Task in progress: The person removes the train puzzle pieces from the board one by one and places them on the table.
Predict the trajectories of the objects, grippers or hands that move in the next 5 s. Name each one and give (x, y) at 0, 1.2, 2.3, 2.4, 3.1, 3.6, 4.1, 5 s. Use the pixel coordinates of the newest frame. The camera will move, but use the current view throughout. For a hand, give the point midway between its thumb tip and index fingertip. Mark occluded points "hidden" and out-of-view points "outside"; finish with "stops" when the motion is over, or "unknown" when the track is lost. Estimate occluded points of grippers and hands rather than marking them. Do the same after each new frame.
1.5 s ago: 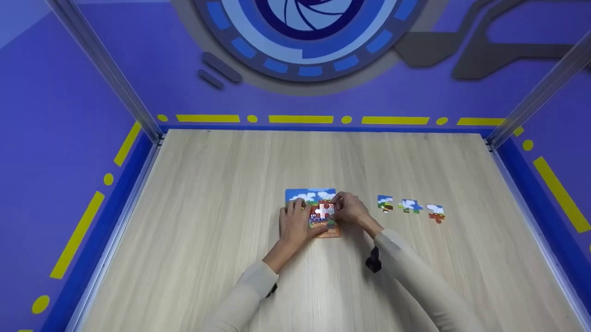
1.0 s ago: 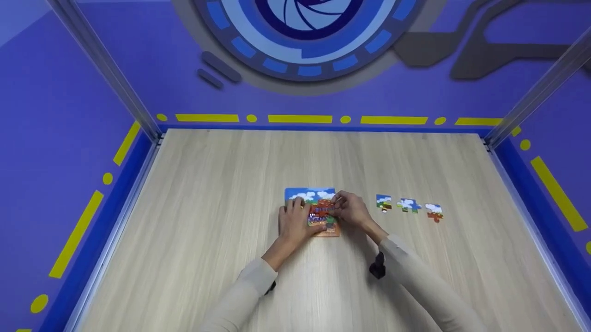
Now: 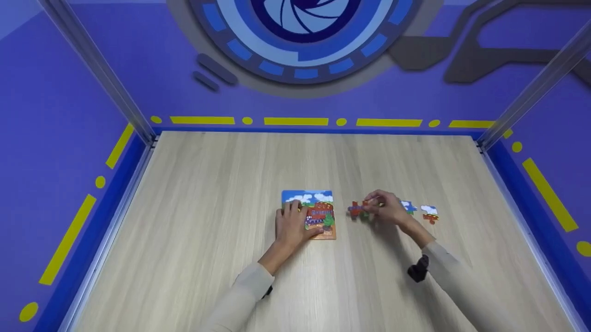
red train carriage puzzle piece with green edge: (358, 211) (423, 227) (436, 238) stops
left hand: (318, 223) (319, 222) (318, 222) (318, 223) (319, 222) (317, 220) (307, 219) (307, 221)
right hand: (368, 208) (433, 225) (445, 237) (444, 236) (441, 236) (442, 234) (424, 222) (333, 213)

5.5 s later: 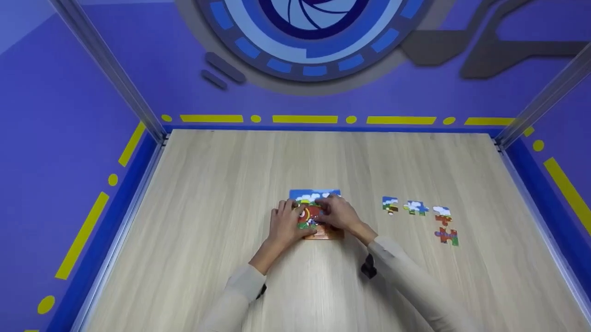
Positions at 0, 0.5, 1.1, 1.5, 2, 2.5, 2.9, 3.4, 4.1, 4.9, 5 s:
red train body puzzle piece with blue wheel: (314, 215) (314, 215) (314, 215) (314, 215) (317, 215) (330, 217) (349, 220) (383, 226) (415, 233) (419, 230) (419, 230)
right hand: (318, 213) (320, 213) (321, 212) (321, 210) (322, 211) (337, 215) (355, 221) (391, 224) (422, 232) stops

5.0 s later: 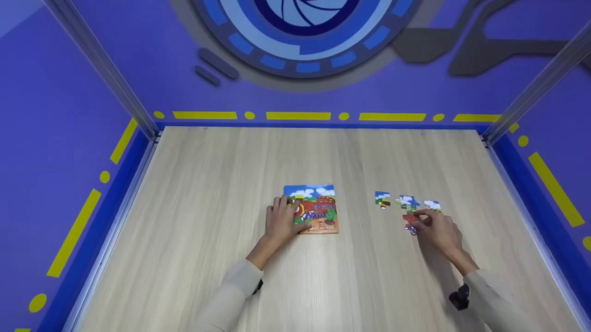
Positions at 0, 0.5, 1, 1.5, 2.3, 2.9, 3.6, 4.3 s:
right hand: (416, 222) (414, 222) (415, 222) (399, 222) (320, 217) (302, 210) stops

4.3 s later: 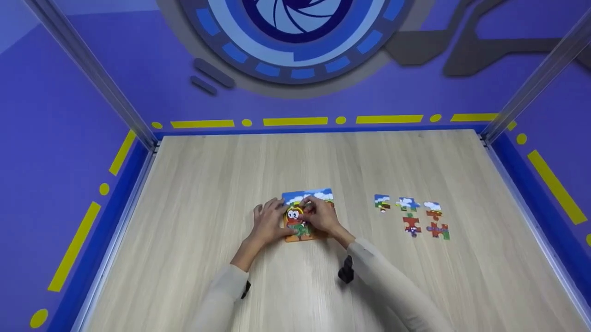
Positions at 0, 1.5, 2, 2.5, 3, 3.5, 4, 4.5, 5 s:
train face puzzle piece: (295, 215) (373, 219) (385, 223) stops
left hand: (297, 220) (297, 220) (297, 220) (297, 220) (297, 220) (297, 220) (312, 222) stops
right hand: (303, 215) (382, 217) (394, 223) (393, 221) (392, 219) (392, 220) (351, 230) (327, 223) (329, 223)

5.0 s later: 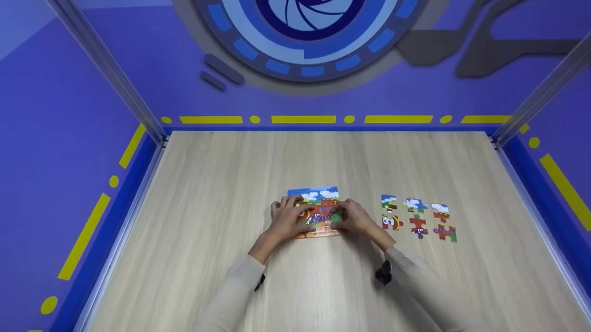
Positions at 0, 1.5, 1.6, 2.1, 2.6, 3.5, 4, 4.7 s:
orange corner puzzle piece with cactus and rock: (333, 226) (334, 226) (334, 226) (349, 225) (391, 226) (454, 256) stops
right hand: (335, 222) (336, 222) (337, 222) (354, 223) (396, 225) (457, 254) (456, 258) (454, 252)

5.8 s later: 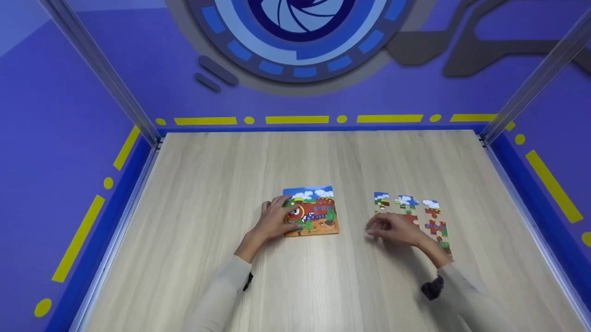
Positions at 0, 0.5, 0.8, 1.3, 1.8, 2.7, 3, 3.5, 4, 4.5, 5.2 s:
orange edge puzzle piece with green cactus: (311, 228) (311, 228) (310, 227) (310, 227) (310, 227) (321, 225) (332, 226) (360, 224) (392, 220) (412, 238) (412, 245)
right hand: (370, 233) (322, 221) (318, 222) (319, 224) (319, 224) (329, 224) (339, 226) (369, 224) (401, 222) (423, 237) (420, 245)

